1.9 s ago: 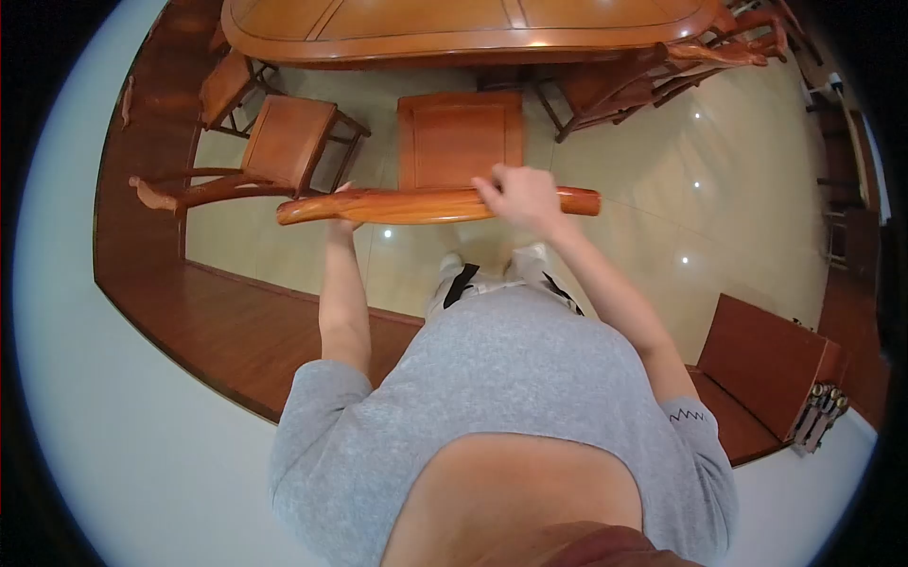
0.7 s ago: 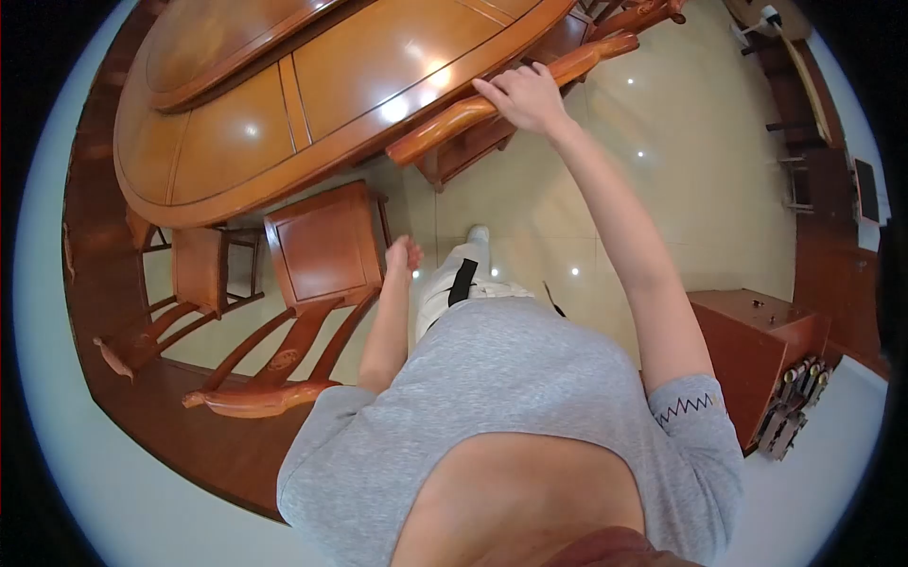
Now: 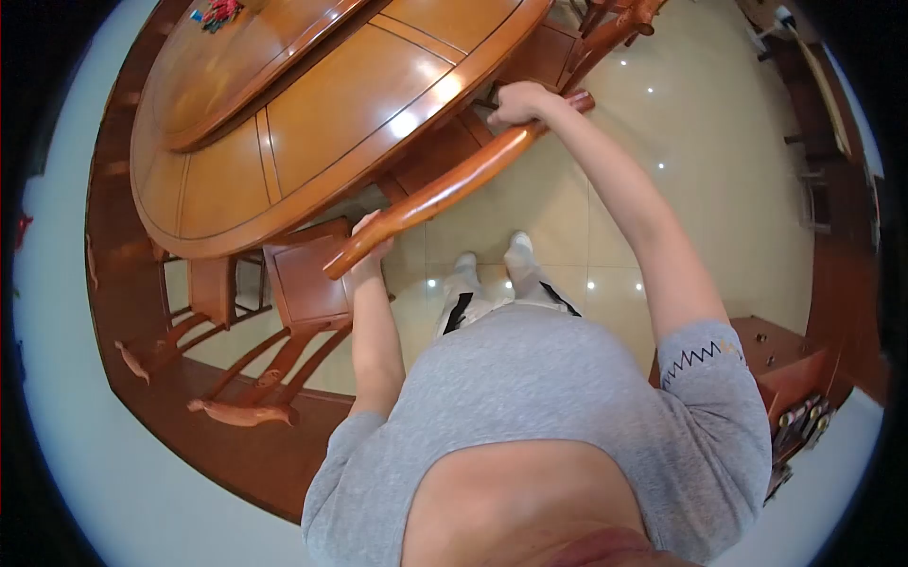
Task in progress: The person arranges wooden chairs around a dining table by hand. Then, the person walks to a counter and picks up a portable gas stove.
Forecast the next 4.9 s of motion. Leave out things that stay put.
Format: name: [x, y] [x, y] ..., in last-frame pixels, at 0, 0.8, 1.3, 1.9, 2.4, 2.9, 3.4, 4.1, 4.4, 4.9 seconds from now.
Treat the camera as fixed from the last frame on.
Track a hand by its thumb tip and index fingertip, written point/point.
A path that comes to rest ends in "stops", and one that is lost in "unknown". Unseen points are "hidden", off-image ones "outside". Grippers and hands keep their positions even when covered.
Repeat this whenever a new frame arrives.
wooden dining chair: [450, 164] [456, 191] [465, 204] [466, 209] [470, 214] [464, 210] stops
left hand: [364, 211]/[375, 210] [433, 284]/[435, 285] [427, 283]/[434, 283] [427, 284]/[436, 281] [429, 283]/[434, 288] [426, 282]/[431, 287] [426, 280]/[434, 283] [415, 284]/[423, 282] [490, 275]/[502, 274] [611, 151]/[616, 152]
right hand: [489, 128]/[510, 118] [552, 247]/[587, 244] [543, 227]/[584, 226] [537, 223]/[578, 221] [537, 222]/[569, 225] [535, 219]/[564, 223] [538, 193]/[554, 192] [541, 187]/[551, 187] [547, 216]/[553, 206] [656, 175]/[653, 163]

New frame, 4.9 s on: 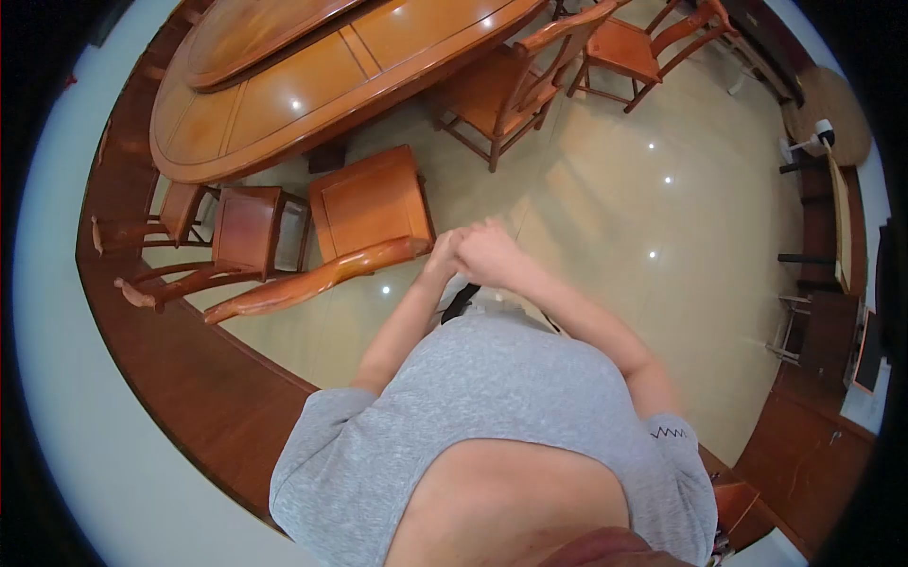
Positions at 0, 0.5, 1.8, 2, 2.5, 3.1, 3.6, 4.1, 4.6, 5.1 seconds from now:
wooden dining chair: [499, 92] [499, 92] [502, 100] [515, 108] [539, 126] [569, 154] stops
left hand: [462, 221]/[471, 224] [485, 115]/[493, 125] [530, 75]/[537, 80] [562, 92]/[569, 94] [605, 158]/[602, 162] [618, 181]/[620, 184] [600, 166]/[607, 166] stops
right hand: [460, 262]/[469, 247] [563, 172]/[570, 168] [608, 13]/[614, 17] [635, 44]/[644, 49] [686, 125]/[693, 131] [715, 139]/[722, 147] [705, 117]/[709, 125] [702, 102]/[706, 109] stops

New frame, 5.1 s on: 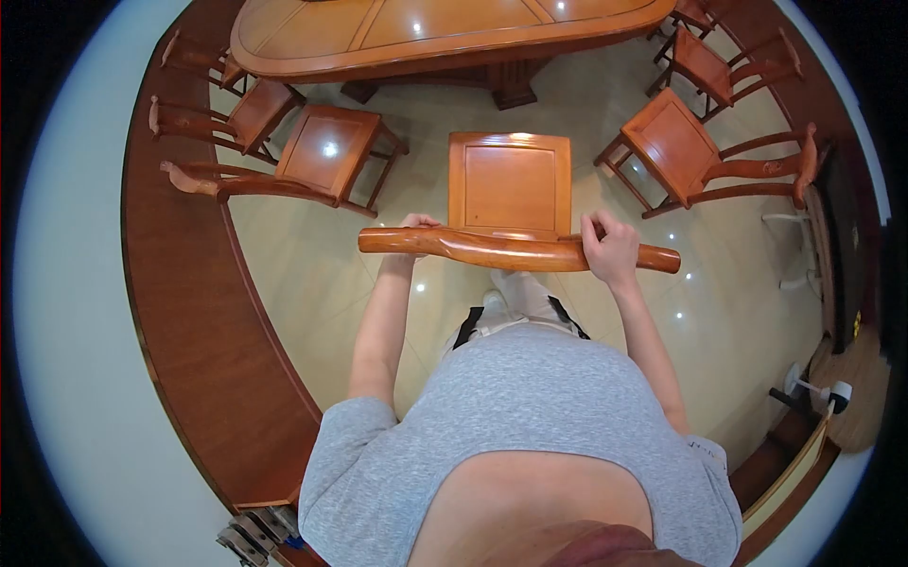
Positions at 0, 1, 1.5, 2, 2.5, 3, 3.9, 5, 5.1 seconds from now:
wooden dining chair: [509, 201] [531, 219] [522, 278] [500, 279] [512, 271] [546, 234] [500, 125] [494, 137] [495, 139]
left hand: [433, 218]/[445, 223] [481, 322]/[483, 325] [485, 389]/[490, 391] [468, 415]/[471, 415] [453, 417]/[455, 415] [452, 299]/[455, 295] [419, 167]/[432, 171] [424, 177]/[440, 181] [428, 177]/[442, 182]
right hand: [585, 217]/[590, 228] [581, 226]/[589, 233] [577, 230]/[589, 232] [576, 222]/[585, 217] [577, 224]/[585, 218] [564, 280]/[577, 247] [567, 122]/[583, 115] [566, 124]/[589, 144] [565, 132]/[582, 149]

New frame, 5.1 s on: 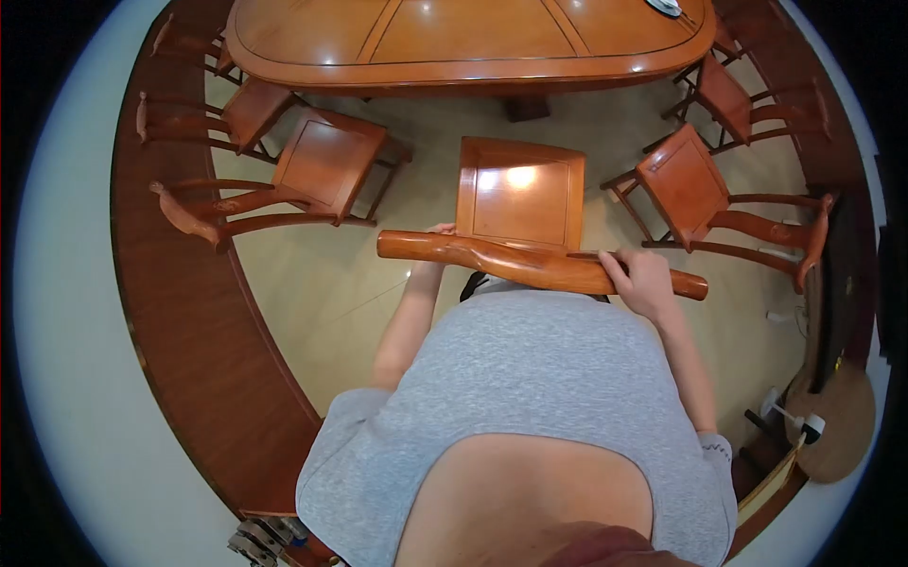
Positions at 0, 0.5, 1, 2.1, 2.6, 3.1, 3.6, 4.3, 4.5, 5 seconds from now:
wooden dining chair: [519, 210] [529, 176] [532, 153] [530, 144] [530, 150] [534, 148] [530, 148] stops
left hand: [439, 222]/[454, 229] [458, 185]/[461, 193] [465, 157]/[468, 162] [469, 147]/[465, 150] [468, 147]/[470, 151] [468, 146]/[470, 150] [458, 139]/[467, 146] [450, 134]/[456, 139] [453, 136]/[459, 142] [455, 144]/[465, 146]
right hand: [603, 255]/[613, 264] [600, 225]/[614, 238] [610, 162]/[628, 181] [610, 135]/[628, 152] [611, 135]/[627, 152] [611, 143]/[626, 160] stops

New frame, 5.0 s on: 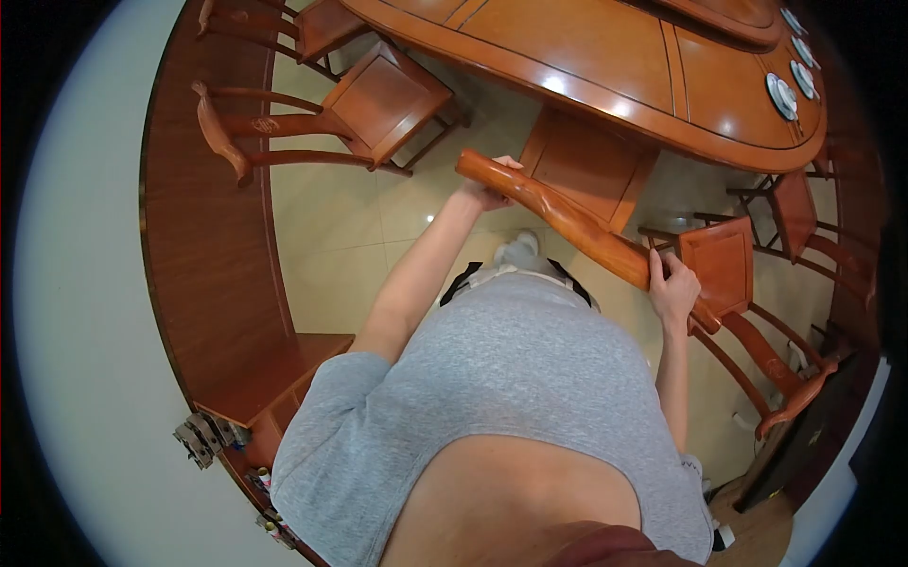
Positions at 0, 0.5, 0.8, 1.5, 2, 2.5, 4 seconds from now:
wooden dining chair: [582, 184] [581, 187] [581, 186] [581, 182] [578, 181] [561, 179] [561, 179]
left hand: [509, 164]/[519, 172] [511, 165]/[506, 172] [510, 164]/[507, 172] [509, 161]/[517, 170] [495, 175]/[499, 181] [361, 202]/[365, 203] [234, 136]/[246, 127]
right hand: [654, 252]/[659, 263] [655, 251]/[659, 264] [654, 251]/[659, 264] [657, 253]/[663, 264] [661, 254]/[666, 261] [670, 255]/[673, 268] [234, 128]/[255, 114]

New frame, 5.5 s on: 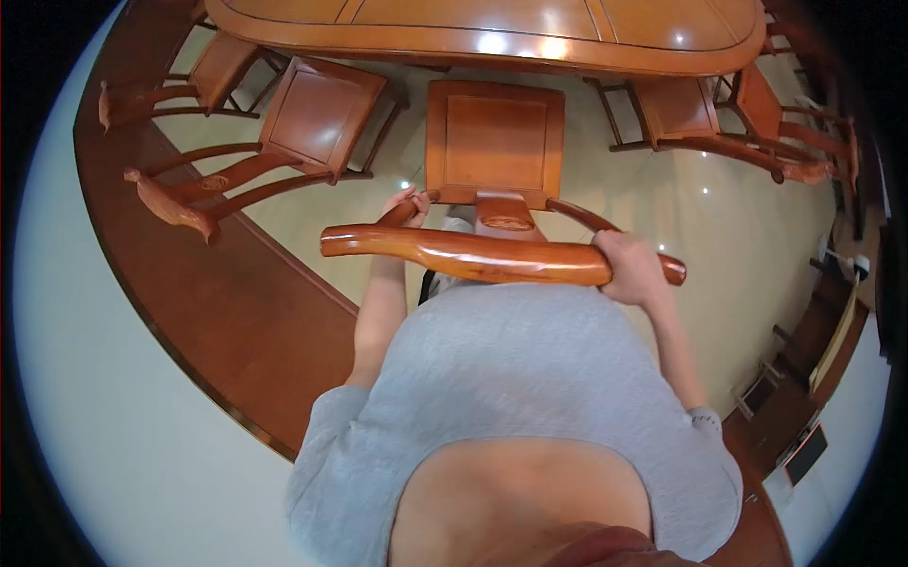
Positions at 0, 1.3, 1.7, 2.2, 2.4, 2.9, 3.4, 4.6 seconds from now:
wooden dining chair: [495, 170] [506, 98] [496, 81] [492, 59] [490, 54] [478, 61] [453, 74] [337, 198]
left hand: [414, 187]/[424, 194] [425, 92]/[422, 98] [422, 79]/[417, 85] [422, 76]/[420, 77] [423, 72]/[423, 77] [419, 70]/[430, 73] [390, 59]/[409, 63] [325, 305]/[333, 303]
right hand: [601, 272]/[603, 253] [612, 153]/[608, 134] [612, 126]/[607, 107] [613, 109]/[609, 91] [613, 103]/[610, 87] [611, 105]/[607, 86] [603, 106]/[602, 85] [224, 206]/[228, 164]

